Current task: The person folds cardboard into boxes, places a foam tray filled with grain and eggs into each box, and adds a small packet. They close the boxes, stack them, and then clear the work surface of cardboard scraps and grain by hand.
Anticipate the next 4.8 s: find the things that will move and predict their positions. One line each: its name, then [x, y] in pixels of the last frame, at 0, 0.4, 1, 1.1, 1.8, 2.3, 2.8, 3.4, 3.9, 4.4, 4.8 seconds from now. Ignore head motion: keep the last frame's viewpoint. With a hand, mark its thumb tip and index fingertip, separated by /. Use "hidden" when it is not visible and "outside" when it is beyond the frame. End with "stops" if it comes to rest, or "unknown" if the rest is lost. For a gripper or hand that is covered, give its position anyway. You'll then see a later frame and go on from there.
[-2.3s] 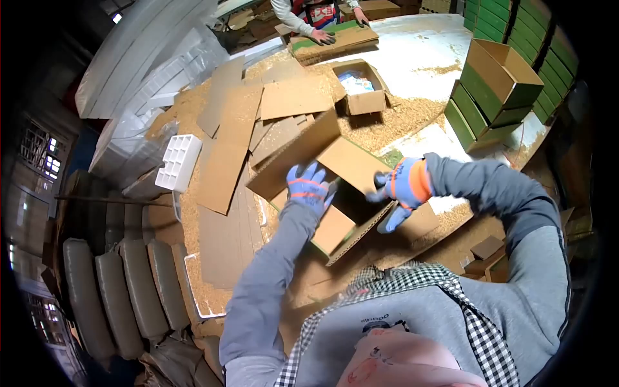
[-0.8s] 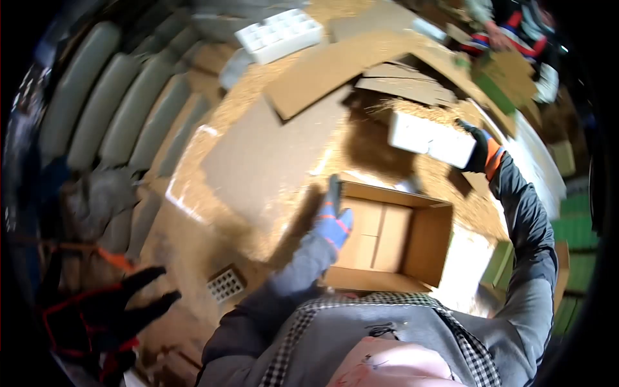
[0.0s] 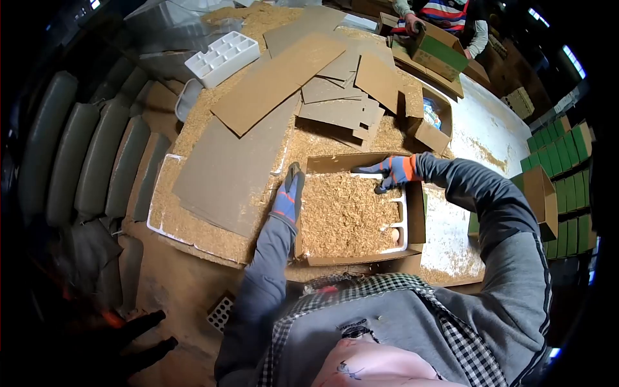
green and brown cardboard box: [360, 209] [359, 218] [366, 217] [366, 217] [366, 217] [360, 209] [555, 192] [547, 198] stops
green and brown cardboard box: [406, 247] [406, 247] [406, 247] [406, 247] [406, 247] [406, 247] [406, 247] [406, 247] [363, 228] [415, 203] [379, 196]
brown cardboard sheet: [379, 81] [379, 81] [381, 88] [378, 80] [374, 203] [359, 215] [559, 202] hidden hidden hidden hidden
small printed packet: hidden [373, 163] [386, 148] [387, 152] [475, 177] [375, 220] [559, 215] hidden hidden hidden hidden
left hand: [293, 176]/[295, 168] [316, 180]/[309, 164] [374, 92]/[360, 69] [370, 77]/[361, 68] [340, 208]/[345, 207] [298, 213]/[293, 199] [539, 193]/[527, 192] [519, 215]/[524, 194] [321, 219]/[287, 204] [436, 285]/[457, 259] [390, 199]/[384, 189]
right hand: [382, 193]/[362, 174] [385, 145]/[383, 135] [384, 146]/[384, 138] [386, 152]/[385, 144] [481, 185]/[485, 165] [452, 195]/[437, 183] [571, 238]/[569, 227] [543, 247]/[544, 243] [353, 278]/[346, 244] [432, 181]/[435, 152] [442, 238]/[443, 212]

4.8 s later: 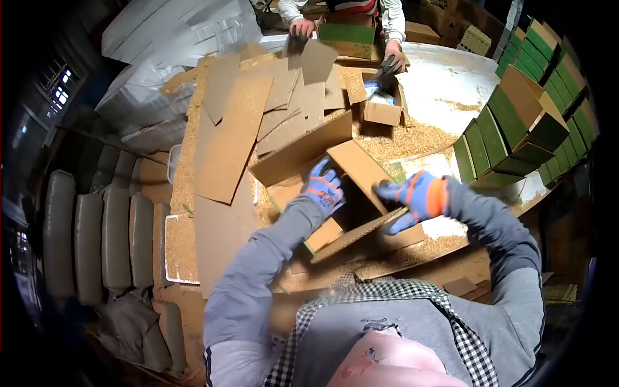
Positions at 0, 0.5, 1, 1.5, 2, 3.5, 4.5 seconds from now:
green and brown cardboard box: [329, 189] [371, 190] [337, 223] [337, 221] [310, 209] [355, 196] [353, 209]
white foam tray of grain and eggs: hidden hidden [257, 179] [242, 163] [365, 187] [351, 193] hidden
brown cardboard sheet: hidden hidden hidden hidden hidden [291, 82] [343, 217]
small printed packet: hidden hidden hidden hidden hidden [372, 87] [355, 214]
left hand: [338, 187]/[329, 181] [287, 202]/[277, 186] [307, 239]/[282, 224] [304, 239]/[275, 222] [289, 211]/[290, 202] [280, 97]/[283, 85] [284, 217]/[279, 205]
right hand: [393, 203]/[392, 178] [405, 211]/[406, 189] [259, 171]/[263, 169] [239, 146]/[250, 134] [354, 140]/[338, 140] [383, 91]/[376, 83] [365, 216]/[357, 190]

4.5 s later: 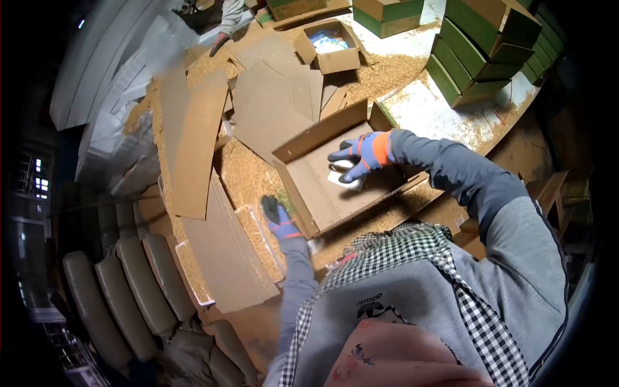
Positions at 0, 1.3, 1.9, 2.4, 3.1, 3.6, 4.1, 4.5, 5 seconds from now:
green and brown cardboard box: [343, 169] [500, 1] stops
green and brown cardboard box: [340, 155] [340, 155] [351, 169] [343, 140] [334, 133] [313, 166] [376, 174] [354, 178] [363, 173]
white foam tray of grain and eggs: [256, 242] [256, 242] [256, 242] [256, 242] [256, 242] [256, 242] [256, 242] [265, 242] [232, 152]
left hand: [276, 205]/[267, 195] [453, 57]/[436, 28] [295, 226]/[272, 216] [359, 215]/[343, 176] [405, 200]/[398, 174] [313, 172]/[297, 141] [319, 215]/[302, 187] [315, 216]/[279, 205] [313, 208]/[279, 200]
right hand: [355, 175]/[338, 149] [538, 61]/[537, 56] [357, 235]/[327, 223] [308, 152]/[290, 118] [342, 96]/[325, 74] [364, 154]/[360, 129] [372, 122]/[360, 105] [246, 223]/[235, 205] [229, 138]/[215, 117]

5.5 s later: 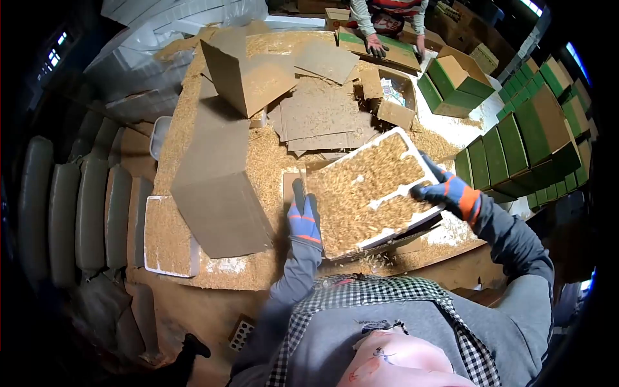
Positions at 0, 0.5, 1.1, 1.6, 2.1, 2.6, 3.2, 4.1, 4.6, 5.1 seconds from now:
green and brown cardboard box: [372, 218] [363, 206] [363, 206] [363, 206] [425, 188] hidden [544, 233] stops
green and brown cardboard box: [295, 198] [295, 198] [295, 198] [295, 198] [295, 198] [295, 198] [295, 198] [386, 179] [339, 187] [353, 214]
white foam tray of grain and eggs: [372, 195] [349, 229] [349, 229] hidden hidden hidden hidden hidden hidden hidden
brown cardboard sheet: [321, 111] [321, 111] [331, 116] [359, 199] [401, 193] hidden hidden hidden hidden hidden
small printed packet: hidden hidden [393, 87] [369, 207] [411, 200] hidden hidden hidden hidden hidden
left hand: [306, 198]/[300, 186] [306, 147]/[293, 129] [308, 102]/[300, 90] [378, 236]/[382, 220] [346, 188]/[357, 185] [576, 97]/[578, 98] [470, 181]/[467, 152] [415, 263]/[429, 233] [340, 180]/[319, 145] [303, 224]/[295, 191]
right hand: [421, 192]/[417, 161] [393, 100]/[392, 97] [399, 84]/[399, 77] [385, 230]/[374, 207] [467, 211]/[456, 197] unknown

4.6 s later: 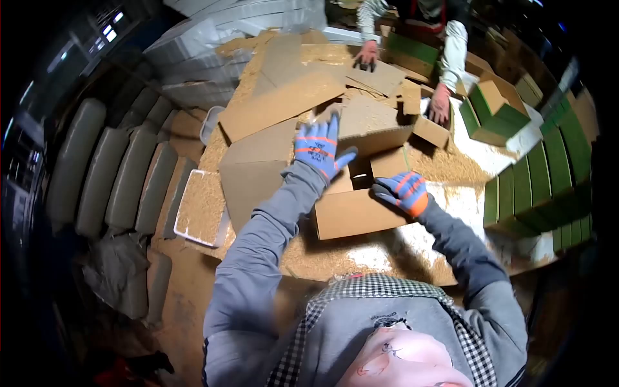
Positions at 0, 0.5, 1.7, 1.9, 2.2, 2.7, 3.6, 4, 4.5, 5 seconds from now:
green and brown cardboard box: [363, 184] [388, 217] [392, 189] [382, 205] [389, 232] [369, 224] [377, 217] [377, 217] [405, 210] hidden
white foam tray of grain and eggs: [201, 208] [201, 208] [177, 230] [185, 224] [309, 153] [364, 215] [392, 184] hidden hidden hidden
brown cardboard sheet: hidden hidden hidden hidden hidden [362, 124] [376, 96] [368, 215] [394, 214] hidden
small printed packet: hidden hidden hidden hidden hidden hidden [436, 105] [380, 219] [418, 231] hidden
left hand: [361, 174]/[348, 142] [327, 215]/[324, 183] [257, 271]/[246, 265] [281, 237]/[271, 221] [323, 197]/[326, 188] [317, 196]/[310, 183] [353, 110]/[351, 91] [368, 244]/[374, 235] [353, 213]/[359, 205] unknown
right hand: [380, 206]/[384, 179] [428, 216]/[422, 203] [208, 225]/[195, 223] [218, 215]/[208, 212] [402, 183]/[403, 175] [408, 235]/[413, 226] [444, 109]/[441, 97] [386, 233]/[377, 212] [444, 240]/[438, 231] unknown

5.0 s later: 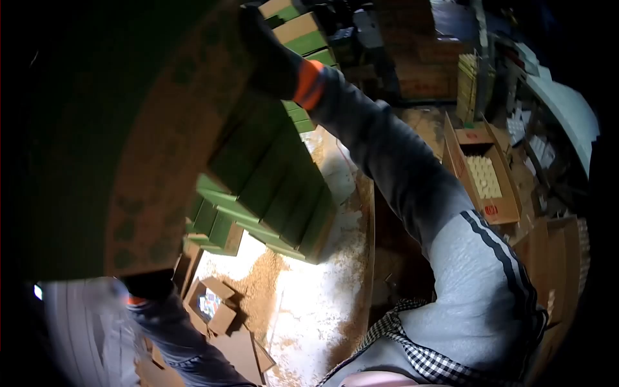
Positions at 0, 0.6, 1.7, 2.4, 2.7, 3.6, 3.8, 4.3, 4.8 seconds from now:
green and brown cardboard box: [135, 145] [173, 102] [173, 94] [136, 189] stops
green and brown cardboard box: hidden hidden hidden [171, 290] [171, 290] [173, 286] [168, 287] [140, 316] outside
flat green and brown cartons: hidden hidden hidden hidden hidden [177, 286] [172, 287] [150, 305] outside
left hand: [119, 233]/[132, 205] [157, 144]/[171, 138] [187, 136]/[150, 131] unknown
right hand: [240, 10]/[205, 25] [262, 36]/[242, 43] [265, 42]/[255, 49] [190, 304]/[181, 298] [198, 270]/[191, 267] [188, 265]/[181, 259] [183, 267]/[175, 262] [157, 272]/[151, 269] [293, 383]/[274, 365]

